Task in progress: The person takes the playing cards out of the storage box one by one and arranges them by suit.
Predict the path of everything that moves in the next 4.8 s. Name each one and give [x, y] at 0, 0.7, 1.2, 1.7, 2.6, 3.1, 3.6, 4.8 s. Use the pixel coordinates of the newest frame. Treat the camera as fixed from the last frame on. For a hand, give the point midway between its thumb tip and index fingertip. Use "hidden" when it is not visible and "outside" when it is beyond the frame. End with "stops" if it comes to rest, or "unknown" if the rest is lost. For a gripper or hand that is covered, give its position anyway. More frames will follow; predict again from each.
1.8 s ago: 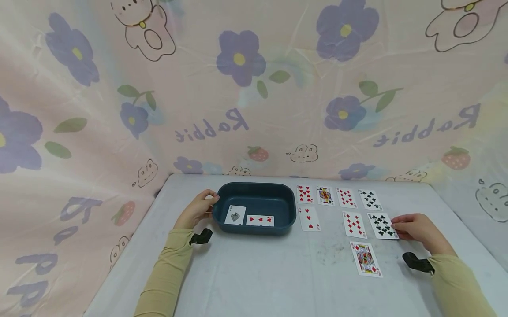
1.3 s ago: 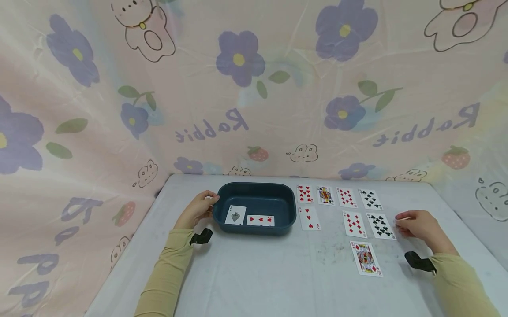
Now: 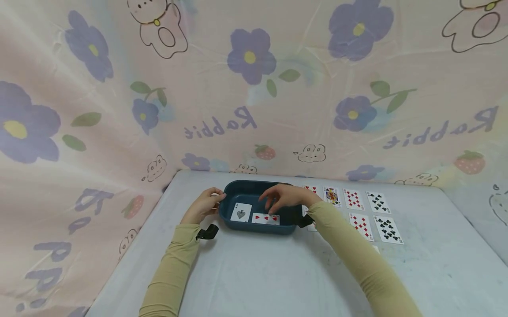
six of hearts playing card: [266, 219] [265, 219] [265, 219] [264, 218] [265, 217] [267, 194] [290, 191] [320, 246]
right hand: [267, 208] [264, 215] [263, 217] [262, 215] [267, 213] [273, 188] [300, 189] [331, 242]

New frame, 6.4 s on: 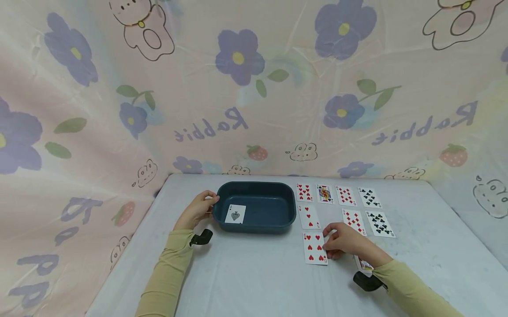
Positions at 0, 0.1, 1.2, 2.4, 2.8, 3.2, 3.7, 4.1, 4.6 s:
right hand: [325, 245] [325, 245] [268, 194] [237, 207] [237, 208] [237, 209] [239, 210] stops

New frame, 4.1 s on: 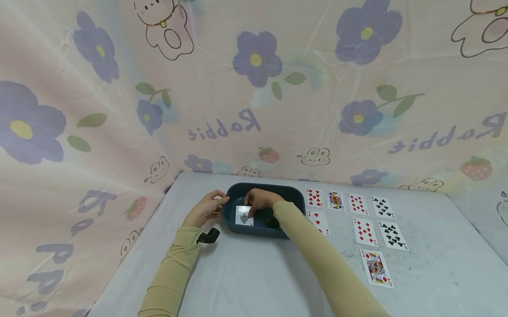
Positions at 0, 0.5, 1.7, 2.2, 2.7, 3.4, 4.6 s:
ace of spades playing card: [245, 216] [245, 216] [271, 185] [310, 184] [345, 214] [341, 225] [343, 227]
right hand: [249, 212] [250, 211] [280, 185] [321, 188] [357, 218] [355, 230] [360, 232]

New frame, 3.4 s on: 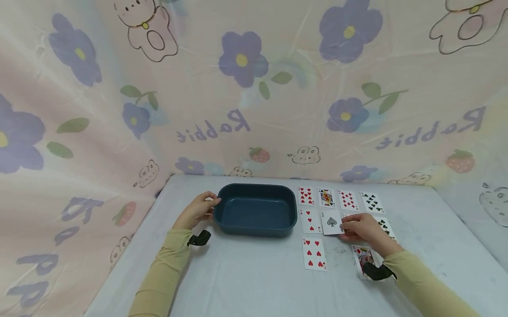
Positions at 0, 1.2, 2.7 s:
right hand: [345, 227] [350, 228] [329, 224]

